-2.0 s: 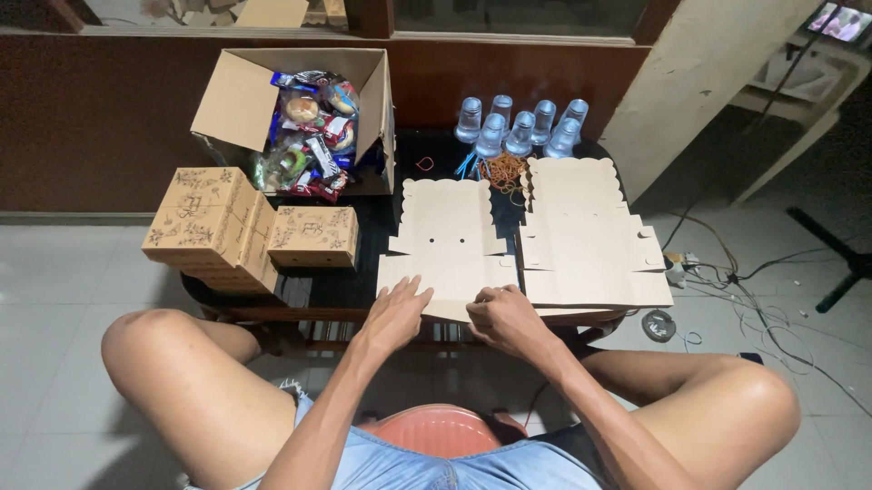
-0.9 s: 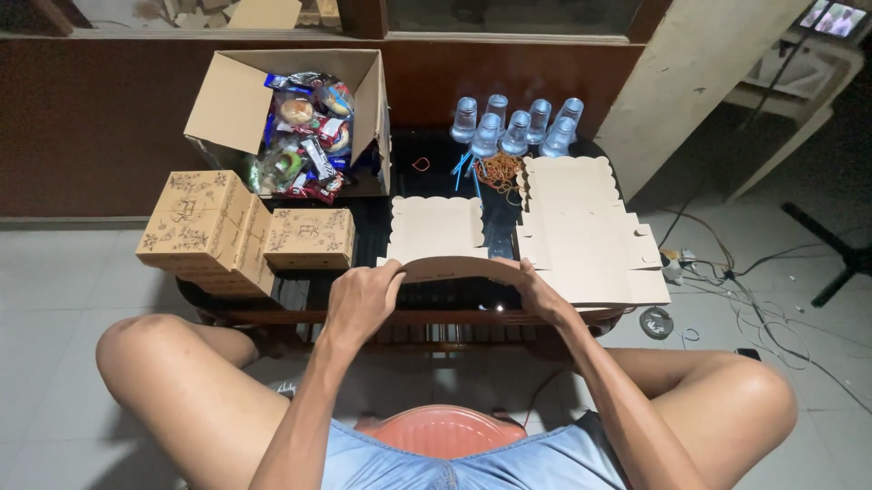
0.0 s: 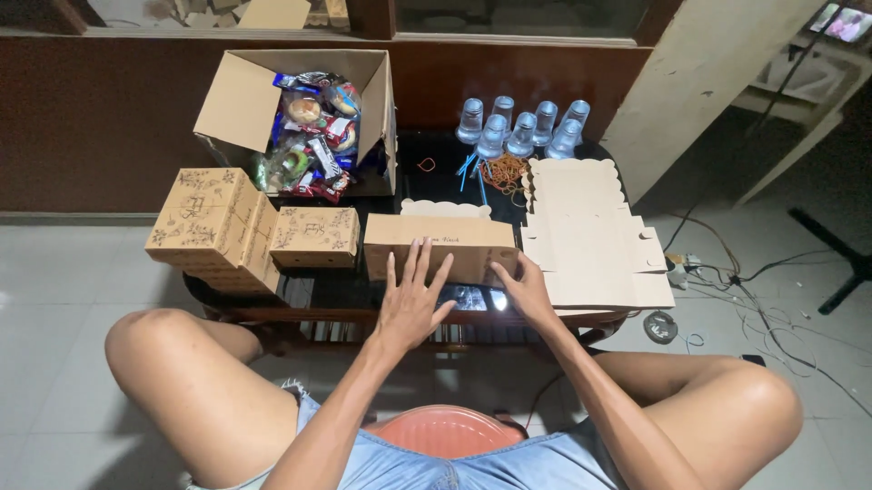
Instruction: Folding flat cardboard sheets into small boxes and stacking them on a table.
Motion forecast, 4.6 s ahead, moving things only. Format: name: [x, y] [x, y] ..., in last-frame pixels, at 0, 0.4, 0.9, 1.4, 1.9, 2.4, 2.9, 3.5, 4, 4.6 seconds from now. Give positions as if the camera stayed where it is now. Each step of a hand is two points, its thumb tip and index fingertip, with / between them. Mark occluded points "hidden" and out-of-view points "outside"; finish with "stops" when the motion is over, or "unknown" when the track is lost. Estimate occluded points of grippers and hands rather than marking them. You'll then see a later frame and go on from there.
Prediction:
left hand: [454, 303]/[452, 257] [458, 309]/[445, 265] [461, 319]/[445, 271] [461, 319]/[448, 273] [445, 300]/[412, 262] [461, 294]/[436, 257] [427, 230]/[422, 206] [433, 211]/[422, 208] [440, 244]/[441, 218] [473, 303]/[441, 263]
right hand: [490, 263]/[492, 255] [501, 260]/[515, 236] [454, 299]/[458, 264] [438, 339]/[447, 280] [442, 336]/[447, 278] [441, 339]/[449, 280] [441, 334]/[451, 281] stops

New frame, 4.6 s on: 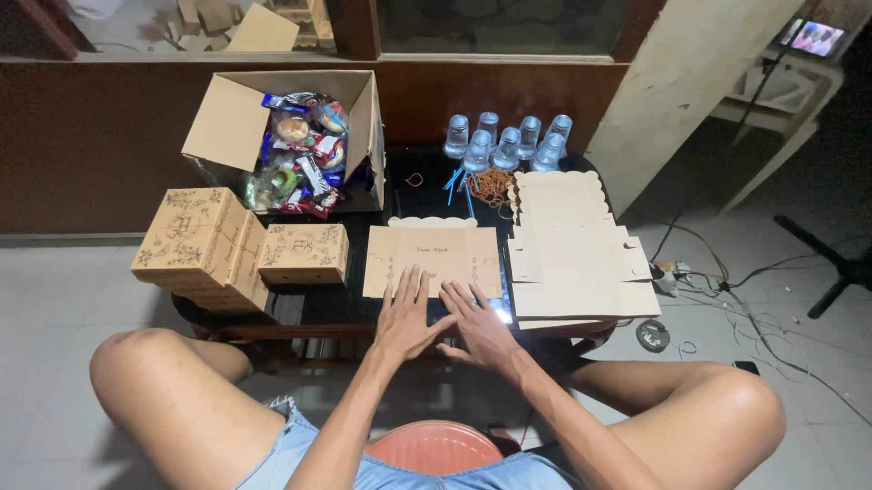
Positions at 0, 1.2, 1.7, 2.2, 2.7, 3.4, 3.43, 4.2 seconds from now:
left hand: [459, 316]/[428, 276] [424, 335]/[398, 295] [436, 334]/[414, 301] [417, 331]/[401, 297] [433, 344]/[425, 303] [433, 343]/[426, 305] [433, 343]/[426, 304] [461, 342]/[441, 356]
right hand: [434, 347]/[439, 295] [467, 353]/[479, 290] [482, 353]/[482, 292] [475, 274]/[472, 252] [452, 260]/[468, 224] [469, 234]/[475, 226] [468, 236]/[473, 228] [483, 333]/[477, 333]

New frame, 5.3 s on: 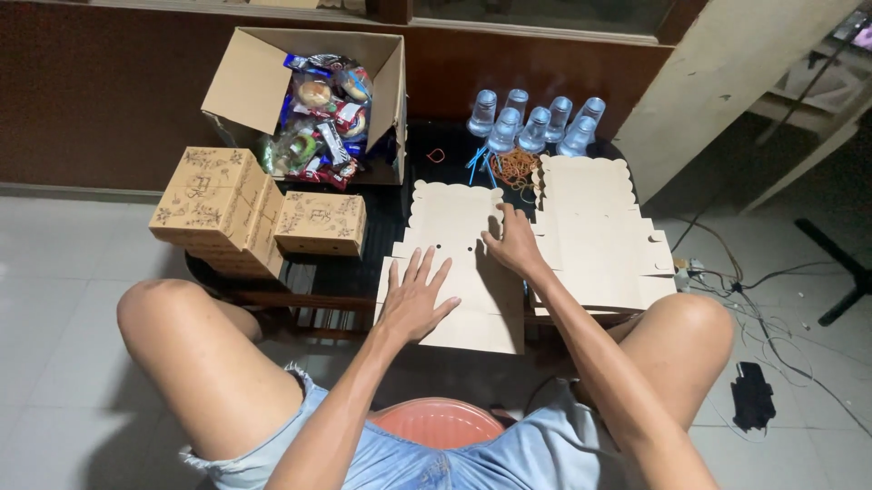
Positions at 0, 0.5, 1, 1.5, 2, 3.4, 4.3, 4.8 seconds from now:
left hand: [461, 297]/[450, 262] [460, 297]/[448, 262] [460, 286]/[447, 257] [452, 292]/[438, 285] [416, 264]/[414, 236] [434, 265]/[416, 232] [431, 264]/[419, 239] [454, 303]/[427, 241]
right hand: [483, 234]/[498, 206] [497, 222]/[511, 190] [486, 219]/[478, 207] [436, 257]/[442, 243] [424, 292]/[432, 249] [451, 292]/[485, 237] [462, 284]/[485, 238] [461, 294]/[465, 233]

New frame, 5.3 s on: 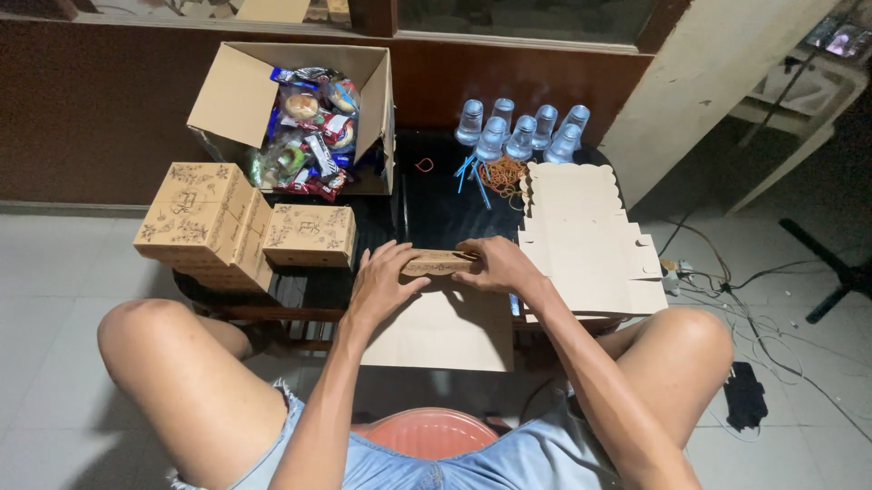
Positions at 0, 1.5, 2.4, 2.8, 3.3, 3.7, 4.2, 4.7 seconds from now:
brown cardboard box blank with scalloped lid: [439, 302] [440, 299] [452, 306] [442, 312] [448, 301] [450, 301] [449, 299] [455, 281]
left hand: [428, 282]/[423, 255] [415, 268]/[423, 261] [441, 273]/[443, 268] [452, 278]/[454, 273] [406, 258]/[408, 254] [414, 257]/[415, 252] [412, 249]/[416, 246] [445, 266]/[443, 228]
right hand: [459, 276]/[456, 251] [466, 267]/[460, 260] [485, 274]/[482, 265] [481, 282]/[477, 274] [503, 270]/[494, 261] [501, 269]/[489, 246] [493, 263]/[487, 256] [526, 224]/[519, 217]

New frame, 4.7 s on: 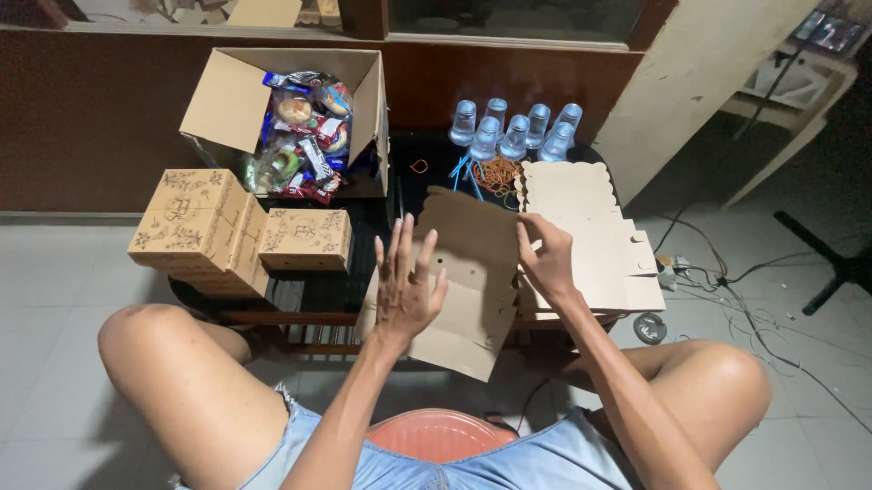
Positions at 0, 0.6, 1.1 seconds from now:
brown cardboard box blank with scalloped lid: [450, 283] [474, 250] [457, 251]
left hand: [439, 268]/[435, 230] [469, 325]/[451, 278] [413, 320]/[428, 280]
right hand: [519, 225]/[512, 217] [567, 240]/[558, 239] [500, 250]/[508, 229]

